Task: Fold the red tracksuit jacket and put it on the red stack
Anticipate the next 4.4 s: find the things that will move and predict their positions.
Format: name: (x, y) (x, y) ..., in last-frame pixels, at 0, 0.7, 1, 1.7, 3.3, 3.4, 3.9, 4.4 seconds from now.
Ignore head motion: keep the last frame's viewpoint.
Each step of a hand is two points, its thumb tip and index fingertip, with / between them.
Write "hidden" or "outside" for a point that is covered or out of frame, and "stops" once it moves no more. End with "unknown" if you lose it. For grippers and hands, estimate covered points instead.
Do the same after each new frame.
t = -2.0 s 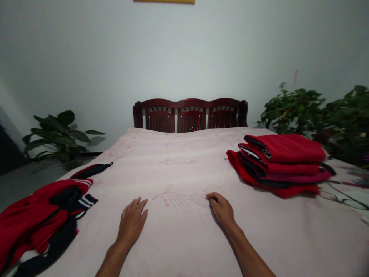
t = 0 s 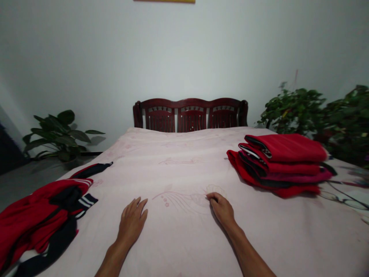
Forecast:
red, navy and white tracksuit jacket: (39, 218) (39, 218) (39, 218) (39, 218) hidden (133, 169) (189, 196) (178, 203)
right hand: (212, 199)/(207, 196) (213, 199)/(207, 196) (213, 199)/(207, 196) (213, 200)/(207, 197) (212, 197)/(208, 195) (215, 194)/(212, 191) (223, 188)/(226, 184) (206, 210)/(199, 195)

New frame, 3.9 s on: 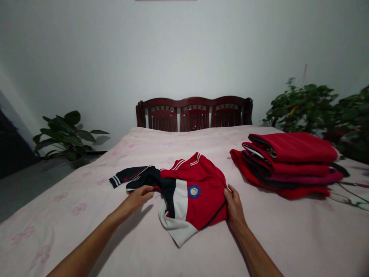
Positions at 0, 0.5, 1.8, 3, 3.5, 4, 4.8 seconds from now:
red, navy and white tracksuit jacket: (190, 195) (179, 202) (171, 209) (156, 198) (164, 187) (168, 180) (171, 186)
left hand: (156, 191)/(155, 187) (152, 188)/(155, 178) (117, 210)/(121, 211) (97, 141)/(98, 138) unknown
right hand: (225, 188)/(228, 184) (207, 210)/(200, 195) unknown

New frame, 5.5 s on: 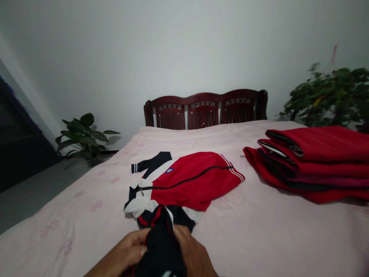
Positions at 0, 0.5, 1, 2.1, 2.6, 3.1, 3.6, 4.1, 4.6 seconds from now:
red, navy and white tracksuit jacket: (182, 191) (181, 183) (181, 184) (190, 205) (191, 213) (187, 201) (190, 205) stops
left hand: (151, 247)/(161, 244) (151, 219)/(149, 199) (150, 209)/(149, 205) unknown
right hand: (165, 275)/(165, 235) (221, 166)/(224, 160) (231, 174)/(228, 172) (263, 199)/(259, 202) (234, 167)/(236, 165) (222, 155)/(223, 155) (197, 188)/(197, 177) (227, 192)/(225, 182) (201, 183)/(207, 180)

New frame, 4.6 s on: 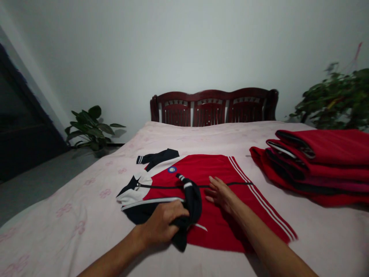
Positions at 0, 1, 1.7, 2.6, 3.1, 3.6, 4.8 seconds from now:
red, navy and white tracksuit jacket: (196, 199) (196, 204) (193, 188) stops
left hand: (174, 222)/(188, 217) (127, 228)/(123, 228) (137, 195)/(139, 191) (140, 194)/(144, 191) (168, 204)/(174, 205) (166, 187)/(165, 180) (142, 197)/(140, 199)
right hand: (207, 179)/(212, 176) (254, 237)/(253, 243) (219, 189)/(212, 184) unknown

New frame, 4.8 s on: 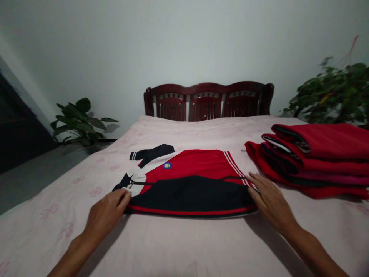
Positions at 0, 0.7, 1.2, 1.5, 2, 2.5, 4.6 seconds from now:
red, navy and white tracksuit jacket: (189, 183) (189, 184) (185, 206) (184, 202) (184, 202) (186, 198) (178, 210)
left hand: (134, 196)/(132, 198) (138, 206)/(141, 197) (119, 237)/(128, 225) (177, 183)/(178, 174) (156, 168)/(154, 162) (152, 162)/(151, 161) (152, 192)/(160, 190)
right hand: (249, 190)/(245, 177) (258, 211)/(235, 196) (261, 236)/(237, 213) (184, 180)/(182, 170) (211, 158)/(211, 157) (212, 158)/(210, 157) (173, 158)/(171, 160)

